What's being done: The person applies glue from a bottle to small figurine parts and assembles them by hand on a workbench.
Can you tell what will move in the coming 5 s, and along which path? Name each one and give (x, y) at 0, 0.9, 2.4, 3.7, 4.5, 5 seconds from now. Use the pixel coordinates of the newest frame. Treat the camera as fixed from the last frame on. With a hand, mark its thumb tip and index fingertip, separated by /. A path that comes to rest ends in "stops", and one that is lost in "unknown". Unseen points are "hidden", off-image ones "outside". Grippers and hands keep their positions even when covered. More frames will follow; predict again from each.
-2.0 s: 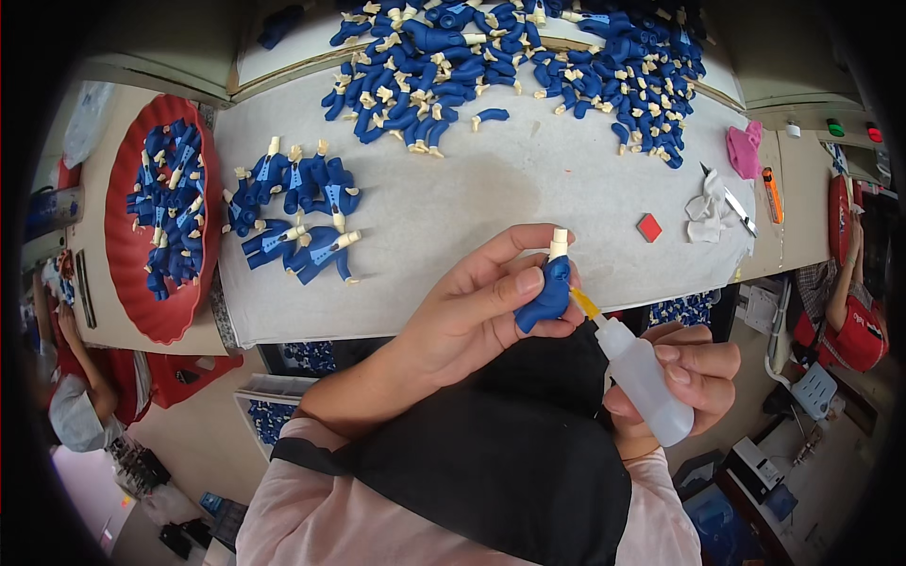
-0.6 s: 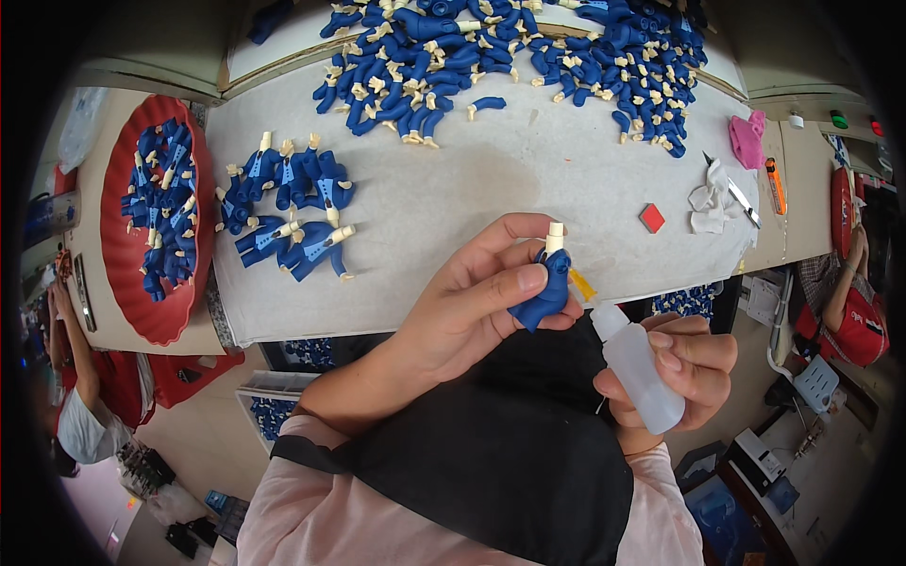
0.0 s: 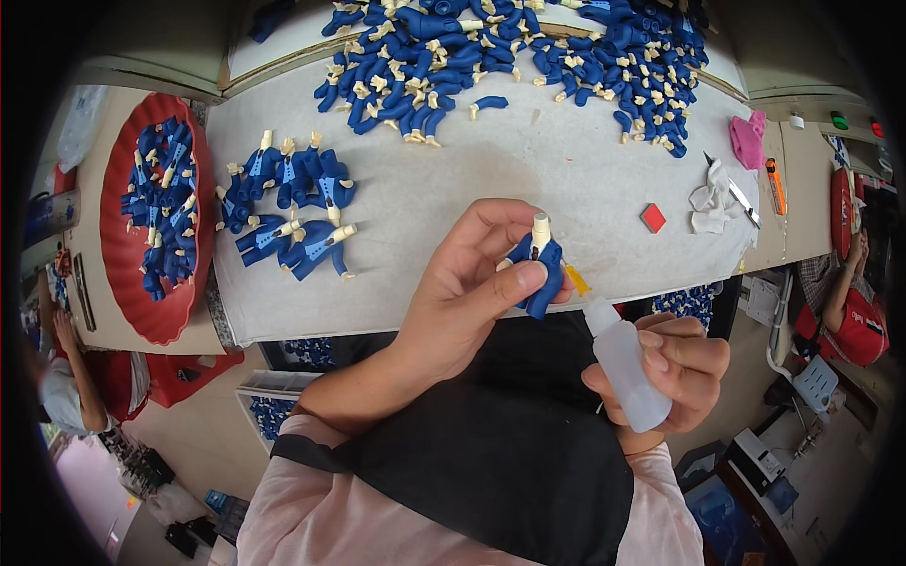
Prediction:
translucent glue bottle with yellow nozzle: (627, 366) (631, 363) (569, 129) (660, 340) (653, 343) (636, 329)
blue suited figurine body: (539, 270) (539, 270) (477, 262) (569, 280) stops
blue figurine arm with cream hand: (490, 103) (490, 103) (490, 103) (612, 290) (602, 292) (597, 286)
left hand: (537, 269)/(536, 215) (538, 271)/(537, 217) (465, 252)/(479, 202) (567, 289)/(563, 237) (568, 299)/(570, 250) (565, 291)/(572, 253)
right hand: (567, 377)/(640, 356) (576, 372)/(655, 350) (538, 130)/(554, 93) (586, 303)/(614, 277) (579, 298)/(609, 278) (588, 300)/(603, 274)

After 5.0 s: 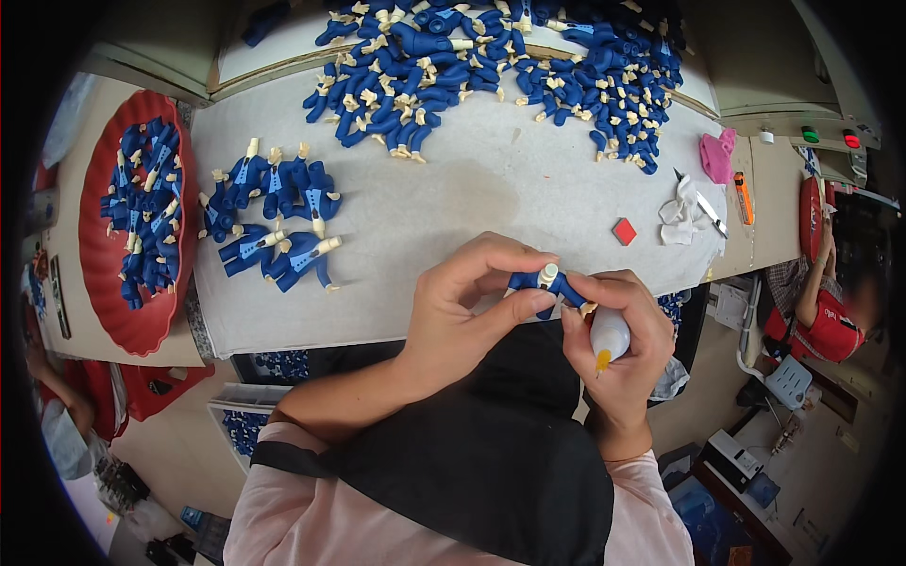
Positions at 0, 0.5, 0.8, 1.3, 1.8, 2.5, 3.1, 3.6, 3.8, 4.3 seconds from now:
translucent glue bottle with yellow nozzle: (610, 335) (617, 330) (615, 319) (608, 303) (603, 300) (592, 284) (611, 283) (609, 289) (615, 293) (633, 285)
blue suited figurine body: (542, 290) (551, 291) (548, 285) (539, 270) (541, 275) (531, 265) (382, 235) stops
blue figurine arm with cream hand: (573, 296) (577, 290) (572, 284) (567, 266) (565, 270) (554, 260) (404, 244) stops
left hand: (542, 301)/(549, 265) (546, 302)/(554, 268) (546, 295)/(553, 261) (537, 279)/(543, 247) (531, 280)/(540, 250) (523, 266)/(526, 237) (378, 183)/(388, 138) (375, 18)/outside (379, 19)/outside outside
right hand: (564, 310)/(578, 284) (576, 304)/(587, 290) (572, 297)/(585, 281) (562, 282)/(576, 263) (563, 282)/(568, 272) (549, 278)/(554, 262) (568, 277)/(582, 226) (564, 289)/(578, 237) (571, 290)/(585, 241) (616, 299)/(637, 251)

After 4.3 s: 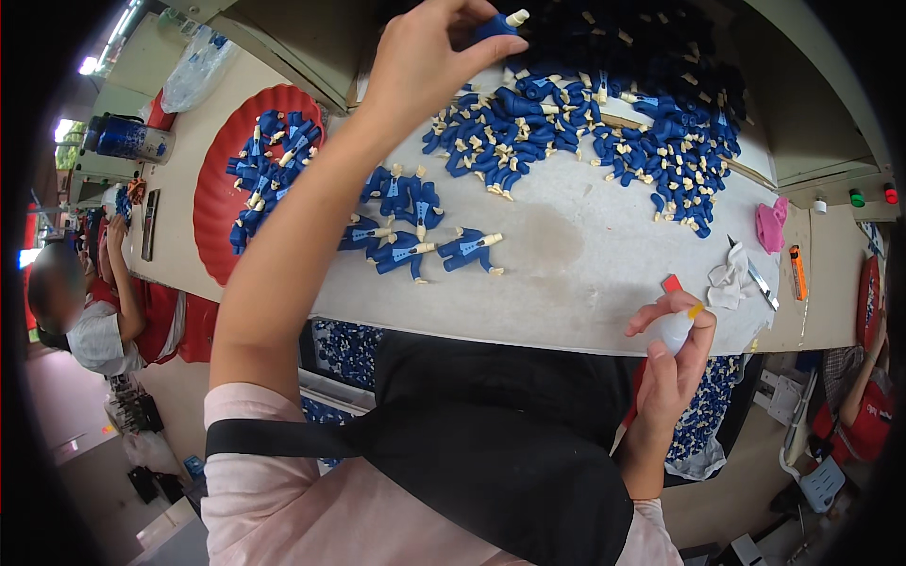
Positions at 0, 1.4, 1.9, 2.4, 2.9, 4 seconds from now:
translucent glue bottle with yellow nozzle: (670, 331) (658, 399) (658, 398) (652, 395) (644, 399) (654, 395)
blue suited figurine body: (495, 27) (604, 314) (604, 313) (600, 304) (597, 294) (601, 316)
left hand: (516, 39)/(488, 21) (588, 294)/(616, 284) (591, 298)/(613, 281) (590, 298)/(606, 272) (585, 294)/(606, 266) (589, 294)/(615, 286)
right hand: (653, 342)/(678, 301) (611, 404)/(679, 400) (611, 400)/(678, 397) (606, 397)/(673, 395) (596, 403)/(658, 395) (609, 397)/(674, 391)

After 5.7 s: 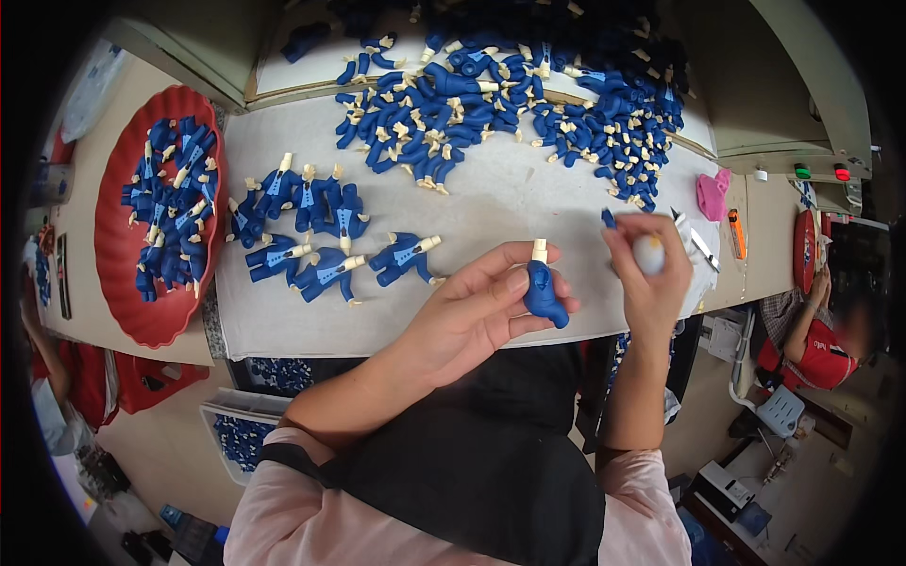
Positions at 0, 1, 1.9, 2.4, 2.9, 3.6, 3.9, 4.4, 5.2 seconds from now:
translucent glue bottle with yellow nozzle: (648, 253) (615, 385) (582, 394) (578, 404) (592, 399) (587, 409) (585, 406) (585, 402) (622, 357)
blue suited figurine body: (542, 289) (562, 310) (552, 308) (552, 320) (555, 319) (557, 328) (554, 328) (555, 324) (550, 317)
blue figurine arm with cream hand: (609, 219) (574, 322) (562, 317) (568, 333) (558, 326) (565, 340) (563, 339) (564, 333) hidden
left hand: (519, 273)/(554, 254) (543, 300)/(569, 275) (537, 306)/(556, 270) (543, 316)/(563, 286) (534, 298)/(565, 281) (533, 315)/(568, 297) (533, 317)/(567, 296) (532, 312)/(564, 293) (538, 300)/(558, 265)
right hand: (611, 236)/(619, 222) (568, 328)/(585, 323) (571, 341)/(576, 316) (563, 358)/(575, 344) (546, 361)/(582, 349) (541, 365)/(574, 358) (540, 363)/(572, 354) (540, 360)/(571, 353) (593, 370)/(637, 340)

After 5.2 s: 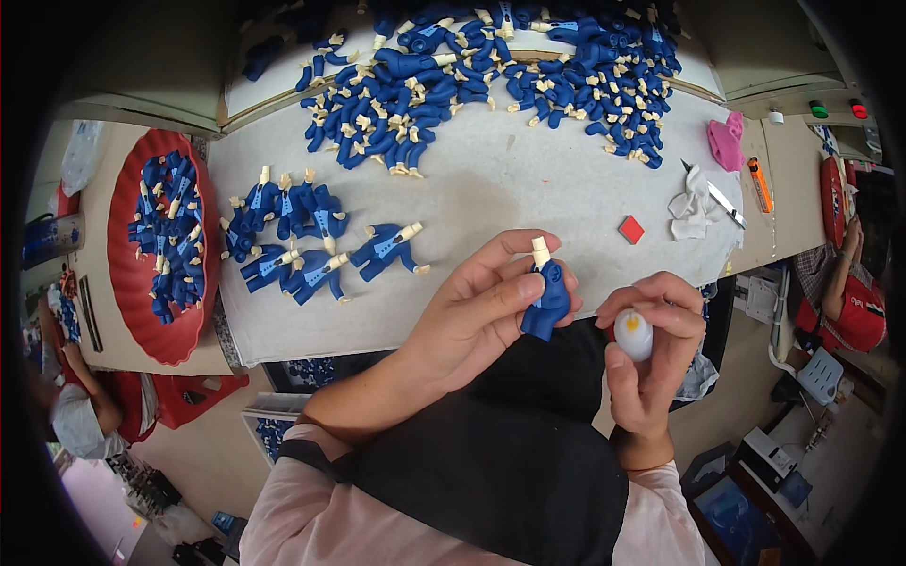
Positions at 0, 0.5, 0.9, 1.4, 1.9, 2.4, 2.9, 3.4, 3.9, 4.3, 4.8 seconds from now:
translucent glue bottle with yellow nozzle: (633, 334) (652, 381) (630, 381) (628, 376) (623, 374) (618, 376) (632, 366) (652, 263) (463, 167) (596, 255) (610, 276)
blue suited figurine body: (546, 294) (539, 299) (536, 304) (538, 304) (536, 300) (531, 283) (538, 284) (516, 309) (381, 340) (434, 276) (504, 267)
blue figurine arm with cream hand: hidden hidden hidden hidden hidden hidden hidden hidden hidden (519, 229) (562, 248)
left hand: (530, 278)/(551, 236) (519, 280)/(555, 241) (520, 285)/(557, 245) (523, 282)/(557, 244) (525, 285)/(553, 241) (527, 285)/(537, 239) (530, 283)/(544, 239) (499, 298)/(525, 252) (362, 338)/(377, 295) (411, 278)/(427, 218) (483, 261)/(493, 206)
right hand: (602, 349)/(647, 314) (593, 413)/(674, 368) (572, 407)/(646, 373) (568, 401)/(646, 368) (567, 389)/(645, 369) (562, 394)/(634, 369) (576, 382)/(656, 351) (603, 275)/(651, 237) (444, 175)/(460, 159) (529, 261)/(529, 239) (557, 263)/(568, 246)

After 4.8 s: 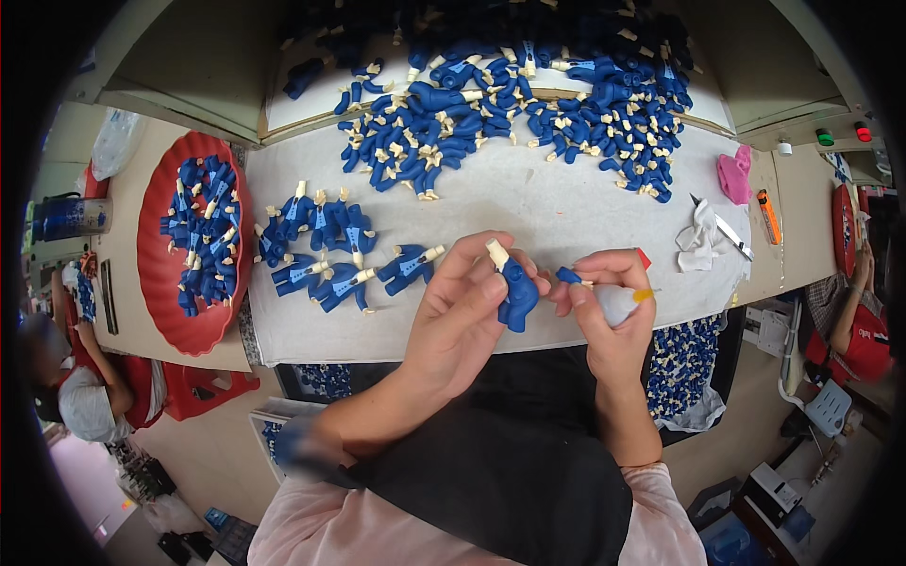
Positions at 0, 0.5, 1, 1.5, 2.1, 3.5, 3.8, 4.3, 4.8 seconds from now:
translucent glue bottle with yellow nozzle: (614, 303) (643, 355) (629, 361) (622, 360) (606, 365) (596, 357) (604, 334) (604, 315) (601, 313)
blue suited figurine body: (515, 290) (556, 318) (552, 318) (549, 317) (546, 312) (541, 309) (541, 301) (539, 288) (537, 286)
blue figurine arm with cream hand: hidden hidden (532, 306) (530, 305) (525, 306) (518, 307) (519, 297) (519, 285) (517, 284)
blue figurine arm with cream hand: (571, 276) (600, 312) (587, 317) (582, 316) (573, 312) (566, 309) (567, 299) (564, 284) (561, 282)
left hand: (496, 284)/(509, 235) (549, 318)/(556, 273) (552, 325)/(557, 280) (549, 328)/(555, 284) (549, 322)/(553, 292) (545, 318)/(543, 286) (544, 307)/(542, 277) (543, 292)/(542, 265) (542, 291)/(540, 265)
right hand: (566, 290)/(576, 274) (596, 322)/(610, 304) (587, 334)/(598, 313) (585, 330)/(593, 316) (574, 332)/(584, 313) (571, 322)/(572, 308) (568, 315)/(575, 297) (566, 308)/(571, 287) (563, 307)/(569, 286)

